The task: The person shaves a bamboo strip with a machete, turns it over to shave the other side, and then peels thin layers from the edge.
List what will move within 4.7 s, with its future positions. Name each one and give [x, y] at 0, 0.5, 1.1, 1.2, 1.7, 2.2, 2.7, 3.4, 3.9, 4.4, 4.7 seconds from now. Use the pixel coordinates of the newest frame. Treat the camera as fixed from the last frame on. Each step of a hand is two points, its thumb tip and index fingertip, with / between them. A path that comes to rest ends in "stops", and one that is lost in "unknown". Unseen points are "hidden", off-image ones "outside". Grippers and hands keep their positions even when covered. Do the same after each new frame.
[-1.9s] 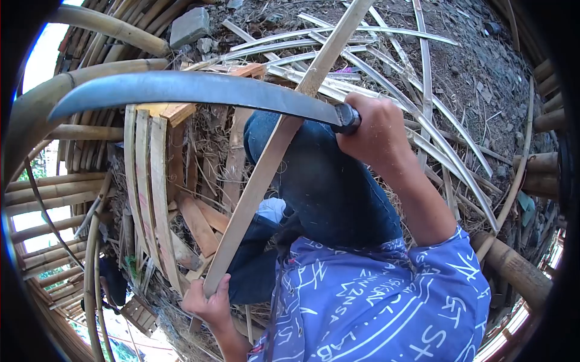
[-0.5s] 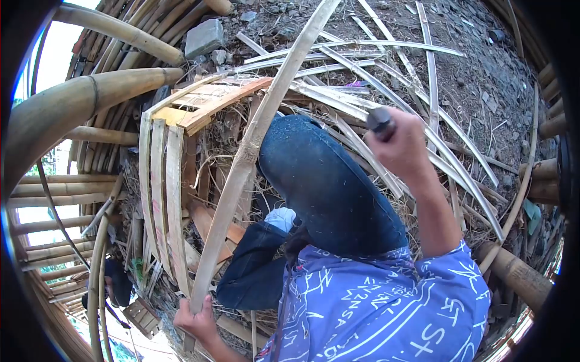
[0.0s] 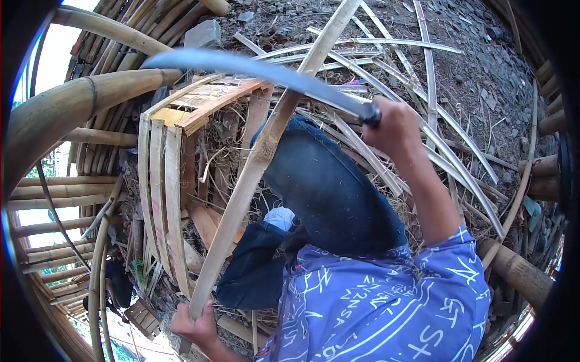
long bamboo strip: [263, 154] [261, 157] [293, 148] [298, 146] [288, 180] [295, 192] [315, 205] [313, 213] [312, 204] [313, 167] [315, 134]
machete with dark handle: [272, 72] [392, 46] [270, 66] [274, 60] [432, 48] [441, 55] [443, 63] [445, 74] [454, 77] [443, 57] [296, 56]
left hand: [212, 297]/[192, 310] [214, 298]/[196, 313] [230, 296]/[202, 310] [231, 298]/[204, 312] [222, 305]/[199, 313] [224, 284]/[201, 280] [294, 217]/[276, 217] [235, 204]/[214, 191] [290, 254]/[277, 247] [298, 222]/[283, 228] [301, 190]/[282, 196]
right hand: [370, 115]/[375, 113] [402, 96]/[404, 97] [362, 110]/[366, 105] [369, 100]/[372, 97] [422, 106]/[424, 111] [390, 77]/[383, 84] [383, 93]/[381, 91] [391, 98]/[388, 95] [387, 100]/[391, 100] [389, 130]/[398, 135] [364, 132]/[368, 127]

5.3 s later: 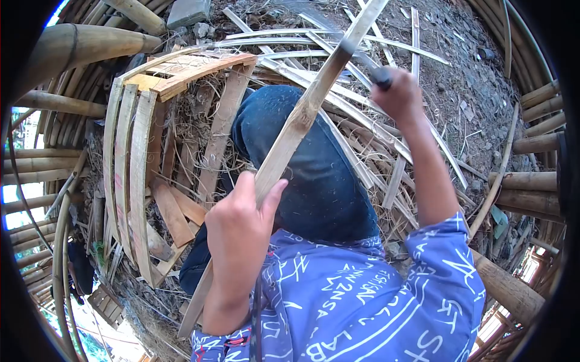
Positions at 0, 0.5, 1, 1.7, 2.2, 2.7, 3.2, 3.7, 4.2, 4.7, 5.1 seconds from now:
long bamboo strip: [301, 119] [288, 133] [245, 170] [276, 145] [271, 148] [260, 165] [241, 187] [232, 177] [252, 184] [260, 189] [221, 183]
machete with dark handle: [340, 38] [368, 23] [398, 27] [231, 77] [247, 64] [288, 22] [355, 18] [398, 44] [270, 68] [367, 26] [384, 42]
left hand: [285, 179]/[256, 193] [269, 198]/[241, 213] [231, 239]/[211, 251] [252, 204]/[230, 221] [252, 214]/[226, 234] [243, 231]/[218, 249] [225, 260]/[204, 278] [204, 271]/[186, 284] [216, 286]/[194, 290] [212, 293]/[192, 303] [194, 302]/[184, 305]
right hand: [376, 80]/[378, 80] [391, 59]/[391, 60] [402, 70]/[402, 72] [345, 109]/[349, 101] [352, 82]/[356, 78] [367, 64]/[371, 62] [386, 55]/[390, 55] [397, 101]/[399, 104] [368, 94]/[371, 88] [396, 62]/[396, 60] [401, 98]/[404, 97]

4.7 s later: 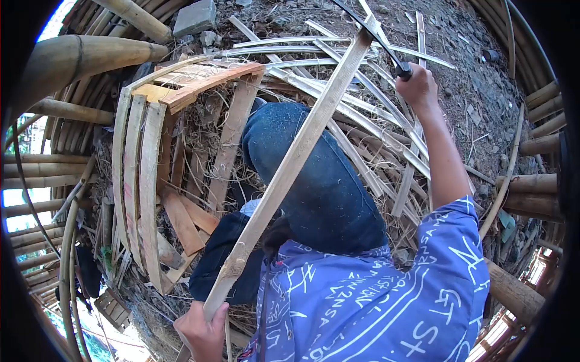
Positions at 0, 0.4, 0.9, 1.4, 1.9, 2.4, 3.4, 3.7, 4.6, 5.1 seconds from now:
long bamboo strip: [270, 201] [231, 195] [270, 189] [263, 195] [257, 193] [269, 189] [290, 189] [285, 195] [288, 192] [288, 197]
machete with dark handle: [373, 34] [391, 50] [336, 39] [391, 46] [397, 85] [431, 70] [256, 91] [387, 86] [299, 52] [359, 43]
left hand: [223, 302]/[203, 311] [204, 311]/[194, 313] [213, 303]/[190, 314] [197, 313]/[189, 319] [203, 302]/[182, 312] [216, 286]/[191, 300] [278, 241]/[254, 257] [269, 254]/[246, 272] [258, 276]/[235, 293] [254, 292]/[236, 304]
right hand: [404, 71]/[403, 69] [409, 106]/[412, 105] [386, 102]/[389, 103] [405, 86]/[406, 87] [378, 125]/[381, 127] [389, 117]/[394, 121] [360, 119]/[367, 104] [385, 92]/[387, 89] [374, 118]/[378, 117] [385, 76]/[384, 76]

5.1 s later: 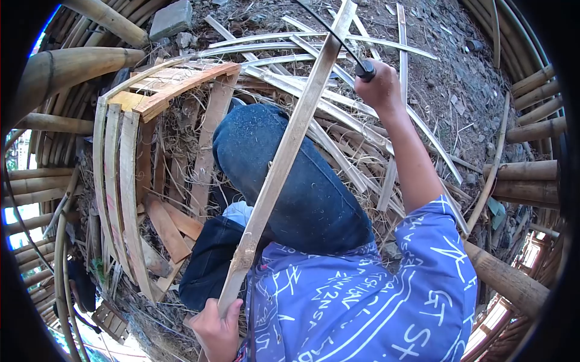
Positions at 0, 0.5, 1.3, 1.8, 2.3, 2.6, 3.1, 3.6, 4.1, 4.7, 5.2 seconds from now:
long bamboo strip: [266, 201] [262, 198] [249, 200] [254, 171] [291, 111] [293, 106] [292, 107] [295, 103] [301, 99] [274, 155] [263, 138]
machete with dark handle: [335, 36] [348, 28] [379, 47] [199, 131] [200, 127] [197, 138] [203, 150] [210, 151] [225, 135] [245, 123] [218, 106]
left hand: [239, 300]/[222, 312] [234, 314]/[219, 327] [200, 312]/[195, 311] [237, 249]/[228, 254] [261, 197]/[249, 210] [264, 201]/[251, 203] [265, 204]/[249, 211] [265, 204]/[250, 210] [266, 202]/[255, 206] [260, 204]/[249, 218] [261, 193]/[255, 196]
right hand: [363, 70]/[362, 69] [362, 56]/[362, 56] [375, 110]/[379, 114] [333, 145]/[335, 139] [320, 141]/[326, 125] [314, 138]/[321, 114] [310, 128]/[318, 109] [308, 124]/[327, 106] [329, 111]/[343, 104] [343, 120]/[353, 106] [330, 101]/[341, 90]

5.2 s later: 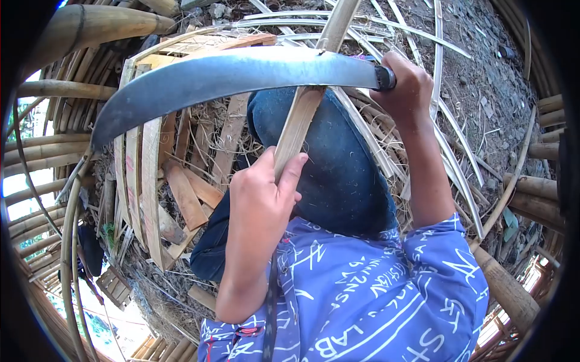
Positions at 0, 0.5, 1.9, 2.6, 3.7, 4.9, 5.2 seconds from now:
long bamboo strip: [308, 100] [297, 100] [337, 55] [350, 40] [319, 29] [369, 91] [367, 101]
machete with dark handle: [258, 68] [274, 66] [293, 12] outside outside [355, 22] [367, 19]
left hand: [301, 155]/[291, 160] [289, 162]/[280, 165] [322, 113]/[309, 137] [335, 86]/[320, 107] [285, 89]/[276, 103] [334, 139]/[320, 145] [339, 152]/[316, 146]
right hand: [373, 76]/[384, 67] [384, 100]/[389, 94] [404, 66]/[412, 71] [390, 95]/[408, 94] [390, 77]/[396, 78] [401, 121]/[409, 120] [397, 103]/[404, 105]

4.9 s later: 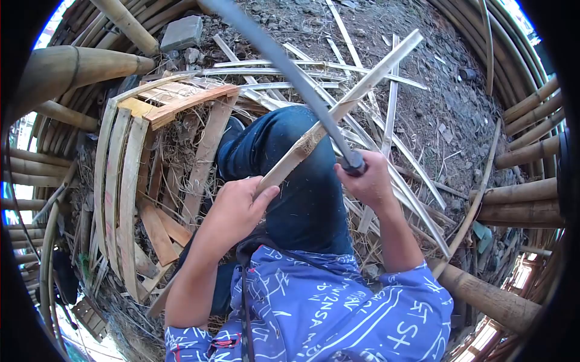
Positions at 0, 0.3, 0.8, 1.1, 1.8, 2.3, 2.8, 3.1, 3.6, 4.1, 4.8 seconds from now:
long bamboo strip: [306, 145] [305, 153] [299, 167] [290, 167] [285, 167] [283, 173] [269, 184] [258, 188] [280, 152] [283, 155] [274, 154]
machete with dark handle: [299, 81] [311, 77] [305, 97] [407, 123] [343, 79] [335, 94] [392, 83] [407, 97] [256, 92] [320, 79] [249, 67]
left hand: [276, 187]/[267, 192] [281, 197]/[264, 193] [274, 205]/[252, 208] [266, 208]/[245, 215] [266, 213]/[244, 217] [265, 215]/[242, 220] [247, 225]/[226, 229] [242, 226]/[222, 224] [263, 199]/[240, 203] [267, 198]/[241, 206] [260, 200]/[241, 206]
right hand: [338, 166]/[347, 164] [336, 150]/[344, 150] [357, 142]/[363, 144] [403, 156]/[405, 159] [365, 133]/[370, 140] [359, 156]/[363, 159] [391, 117]/[395, 123] [381, 141]/[381, 150] [318, 167]/[322, 164] [339, 124]/[341, 128] [312, 139]/[318, 139]

